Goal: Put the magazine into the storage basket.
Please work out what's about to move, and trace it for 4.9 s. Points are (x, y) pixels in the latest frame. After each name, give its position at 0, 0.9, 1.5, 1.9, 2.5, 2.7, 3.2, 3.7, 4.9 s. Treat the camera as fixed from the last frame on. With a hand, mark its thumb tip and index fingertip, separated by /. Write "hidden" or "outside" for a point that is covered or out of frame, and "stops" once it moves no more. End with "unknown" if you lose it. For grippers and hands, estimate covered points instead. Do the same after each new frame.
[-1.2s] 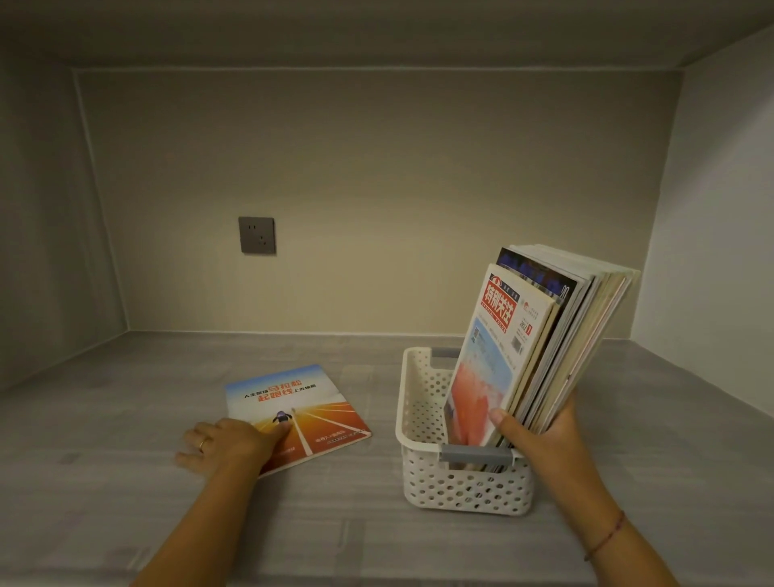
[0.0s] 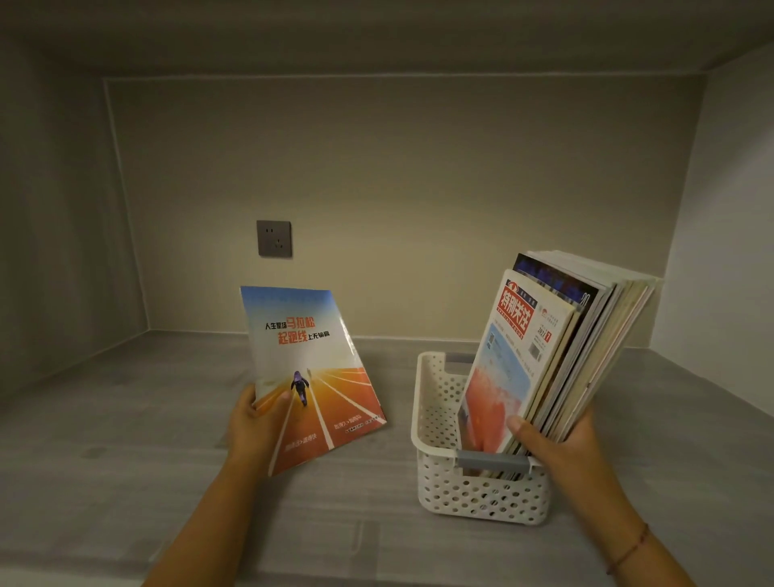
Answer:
magazine with runner back cover and pink front: (307, 373) (334, 420) (340, 418) (337, 419) (335, 418) (338, 418) (353, 369) (481, 291) (507, 360)
stack of magazines: (556, 357) (554, 356) (555, 356) (553, 355) (555, 354) (554, 355) (556, 354) (565, 348) (570, 345)
left hand: (289, 390)/(276, 386) (309, 428)/(262, 433) (297, 425)/(284, 420) (307, 431)/(280, 421) (308, 427)/(277, 415) (309, 431)/(283, 420) (324, 376)/(329, 361) (465, 338)/(468, 314) (511, 400)/(514, 375)
right hand: (507, 427)/(547, 365) (507, 425)/(546, 367) (506, 423)/(549, 368) (507, 422)/(548, 364) (505, 421)/(548, 364) (506, 425)/(546, 365) (507, 421)/(547, 366) (508, 423)/(546, 364) (506, 425)/(572, 365)

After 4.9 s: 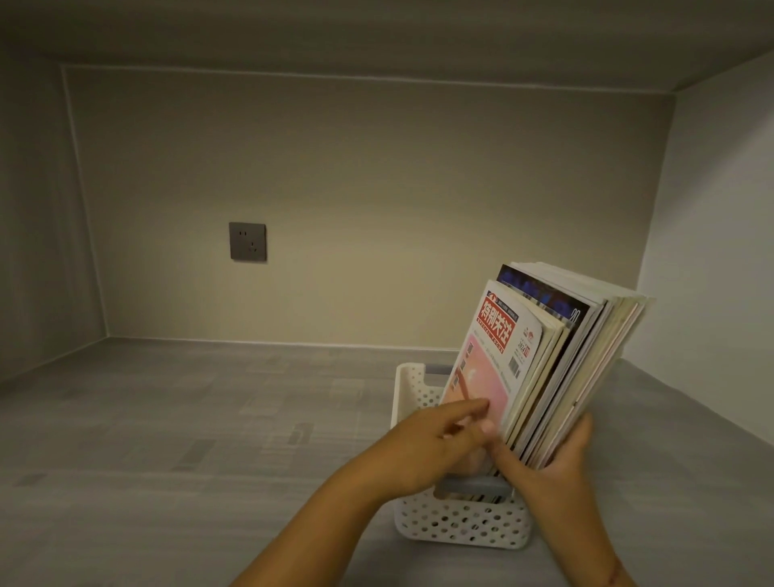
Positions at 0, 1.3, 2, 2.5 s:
magazine with runner back cover and pink front: (490, 375) (619, 376) (756, 374) outside
white perforated storage basket: (457, 496) (617, 450) (757, 440) outside
stack of magazines: (554, 361) (697, 363) outside outside
left hand: (494, 418)/(497, 391) (570, 401)/(585, 400) (698, 405)/(685, 392) (729, 401)/(708, 397)
right hand: (488, 446)/(556, 381) (642, 414)/(693, 369) outside outside

